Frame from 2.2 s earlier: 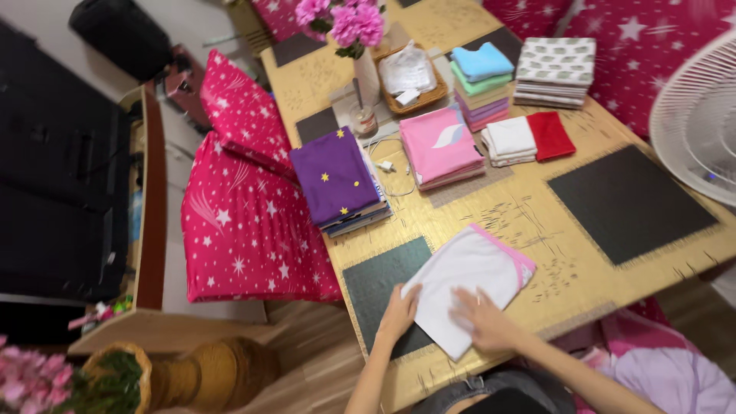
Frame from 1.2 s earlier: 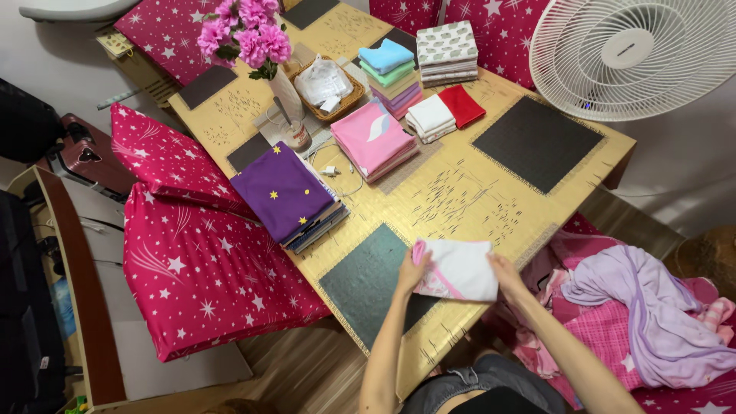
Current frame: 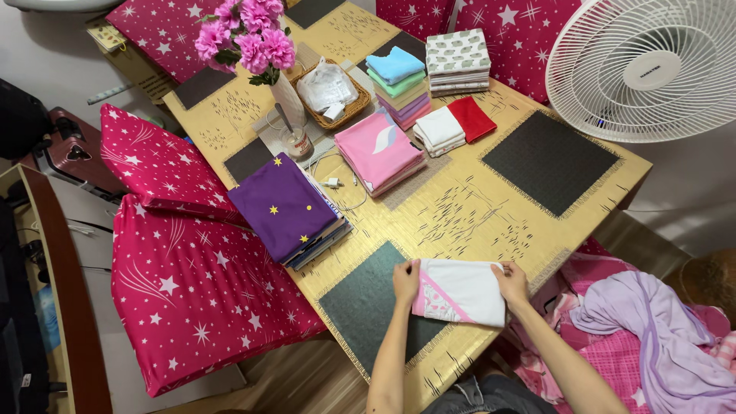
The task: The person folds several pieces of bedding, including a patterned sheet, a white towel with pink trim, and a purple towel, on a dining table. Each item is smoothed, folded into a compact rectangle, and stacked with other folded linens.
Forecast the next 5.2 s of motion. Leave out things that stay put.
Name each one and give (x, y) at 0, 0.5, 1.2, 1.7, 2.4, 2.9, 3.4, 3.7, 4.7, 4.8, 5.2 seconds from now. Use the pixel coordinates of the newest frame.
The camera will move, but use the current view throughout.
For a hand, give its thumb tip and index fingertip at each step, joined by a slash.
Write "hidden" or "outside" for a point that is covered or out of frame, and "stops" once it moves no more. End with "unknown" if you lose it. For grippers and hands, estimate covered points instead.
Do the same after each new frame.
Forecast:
white towel with pink trim: (460, 291) (460, 290) (454, 287) (465, 294) (533, 186) (549, 156) (553, 164) stops
left hand: (419, 257)/(415, 260) (427, 258)/(419, 258) (441, 291)/(434, 270) (438, 287)/(428, 280) (503, 172)/(494, 161) (518, 166)/(502, 145) (577, 266)/(576, 242) outside (641, 379)/(644, 371) (615, 388)/(619, 379) (628, 377)/(646, 340)
right hand: (491, 262)/(496, 262) (493, 265)/(500, 259) (462, 295)/(473, 270) (485, 293)/(491, 284) (555, 197)/(552, 196) (570, 200)/(575, 201) (590, 278)/(586, 266) outside (623, 391)/(633, 392) (599, 398)/(612, 400) (666, 360)/(674, 359)

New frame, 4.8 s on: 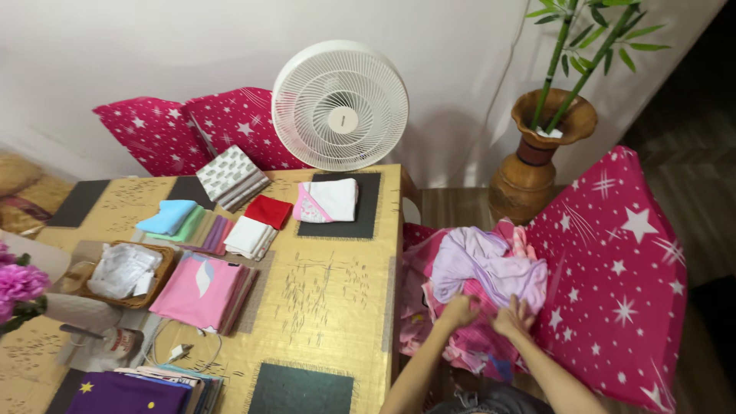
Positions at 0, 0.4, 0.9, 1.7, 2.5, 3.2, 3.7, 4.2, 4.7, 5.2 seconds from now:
light purple towel: (488, 267) (478, 252) (482, 247) (387, 295) (354, 338) (262, 370) (244, 324) (208, 298) (306, 302) (308, 311)
left hand: (485, 302)/(484, 294) (485, 288)/(472, 256) (466, 229)/(475, 211) (264, 292)/(244, 271) (277, 389)/(269, 375) outside outside outside outside outside
right hand: (492, 316)/(500, 309) (489, 258)/(492, 253) (472, 186)/(466, 178) (374, 254)/(372, 250) (315, 307)/(306, 303) (302, 203)/(291, 200) (261, 152)/(256, 157) (282, 144)/(268, 136) (368, 213)/(365, 207) (343, 206)/(339, 202)

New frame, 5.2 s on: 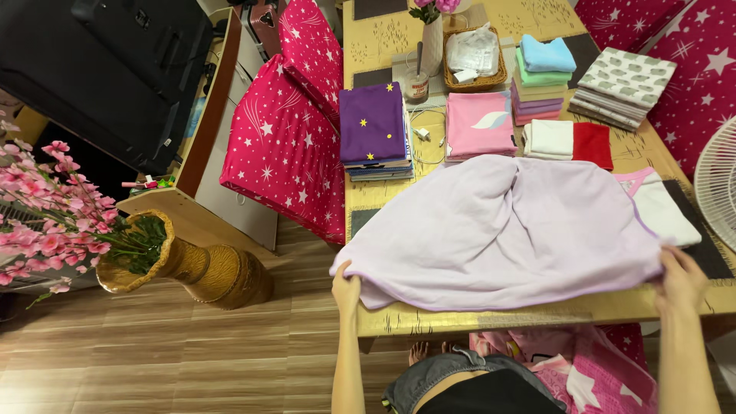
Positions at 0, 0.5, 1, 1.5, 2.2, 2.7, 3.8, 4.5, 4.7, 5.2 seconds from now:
light purple towel: (504, 236) (455, 230) (464, 213) (473, 217) (425, 250) (407, 251) (445, 258) stops
left hand: (355, 273)/(346, 260) (364, 248)/(364, 235) (414, 248)/(411, 235) (415, 283)/(420, 272) (320, 282)/(325, 267) (303, 255)/(303, 245) (329, 235)/(326, 231) (336, 235)/(335, 230) (336, 237)/(334, 231) (330, 235)/(328, 230)
right hand: (658, 245)/(663, 238) (481, 231)/(479, 219) (425, 242)/(418, 235) (422, 269)/(402, 262) (449, 244)/(440, 237) (502, 192)/(508, 188) (534, 209)/(542, 196) (510, 239)/(515, 230) (503, 244)/(514, 231) (528, 219)/(527, 218)

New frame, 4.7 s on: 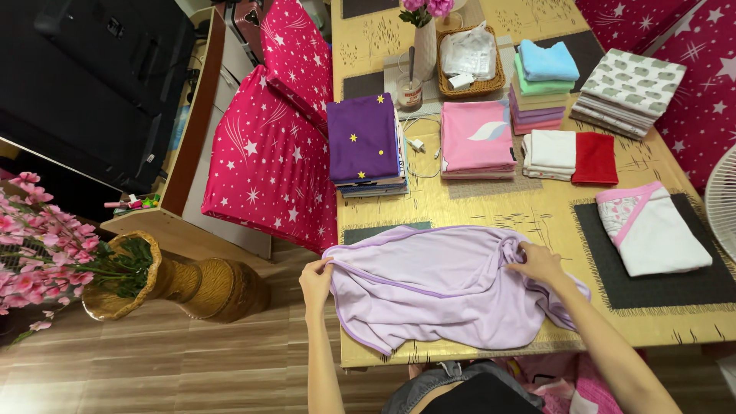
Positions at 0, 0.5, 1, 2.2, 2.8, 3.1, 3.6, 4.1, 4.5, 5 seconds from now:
light purple towel: (443, 287) (449, 290) (476, 257) (502, 233) (492, 272) (491, 279) (490, 276) (488, 261) (492, 262) (492, 231)
left hand: (330, 264)/(328, 258) (324, 262)/(322, 257) (295, 227)/(298, 218) (317, 277)/(322, 267) (339, 338)/(345, 332) (348, 266)/(343, 255) (369, 224)/(351, 225) (363, 213)/(372, 216) (335, 206)/(332, 205) (324, 179)/(321, 176)
right hand: (507, 266)/(519, 250) (534, 239)/(532, 238) (661, 200)/(655, 191) (711, 245)/(712, 234) (644, 331)/(645, 323) (624, 274)/(640, 260) (577, 199)/(604, 201) (586, 175)/(585, 179) (612, 173)/(618, 170) (647, 150)/(659, 142)

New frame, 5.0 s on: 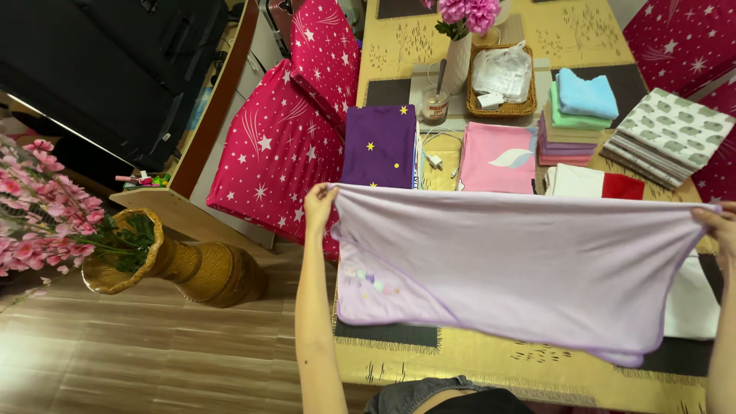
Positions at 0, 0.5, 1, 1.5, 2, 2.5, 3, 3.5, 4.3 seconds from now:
light purple towel: (506, 267) (506, 282) (474, 298) (476, 300) (475, 287) (437, 264) (454, 256) (448, 267) (447, 259)
left hand: (337, 189)/(334, 185) (346, 213)/(351, 205) (460, 255)/(469, 248) (466, 262)/(484, 249) (461, 231)/(462, 222) (403, 197)/(401, 189) (362, 192)/(357, 186) (357, 200)/(355, 195) (339, 193)/(338, 188)
right hand: (689, 203)/(704, 196) (684, 241)/(679, 231) (500, 256)/(497, 252) (482, 256)/(480, 249) (465, 265)/(465, 261) (481, 279)/(474, 268) (545, 272)/(554, 258) (552, 268)/(552, 275) (580, 243)/(573, 234)

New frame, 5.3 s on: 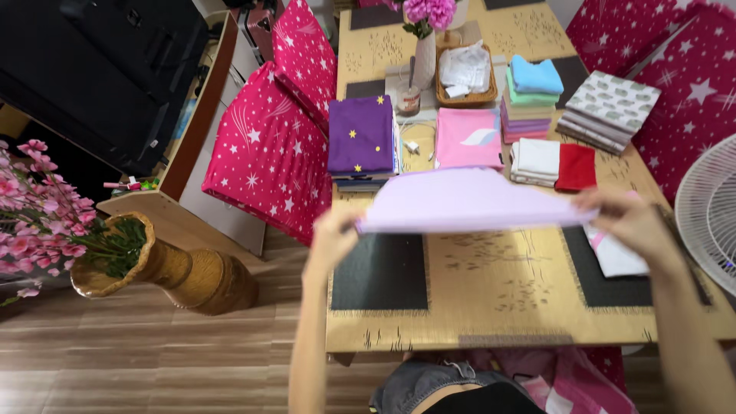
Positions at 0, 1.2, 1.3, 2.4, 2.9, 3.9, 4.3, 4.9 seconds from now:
light purple towel: (466, 201) (461, 265) (467, 261) (458, 262) (451, 251) (478, 222) (473, 196) (468, 231)
left hand: (359, 230)/(360, 218) (507, 231)/(512, 220) (517, 227)/(522, 207) (387, 286)/(387, 273) (390, 302)/(402, 289) (373, 191)/(381, 175) (372, 168)/(376, 157) (366, 180)/(365, 173)
right hand: (588, 223)/(579, 208) (498, 272)/(515, 249) (494, 277)/(510, 255) (506, 346)/(506, 311) (533, 307)/(527, 289) (591, 144)/(588, 139) (616, 135)/(610, 125) (589, 151)/(585, 143)

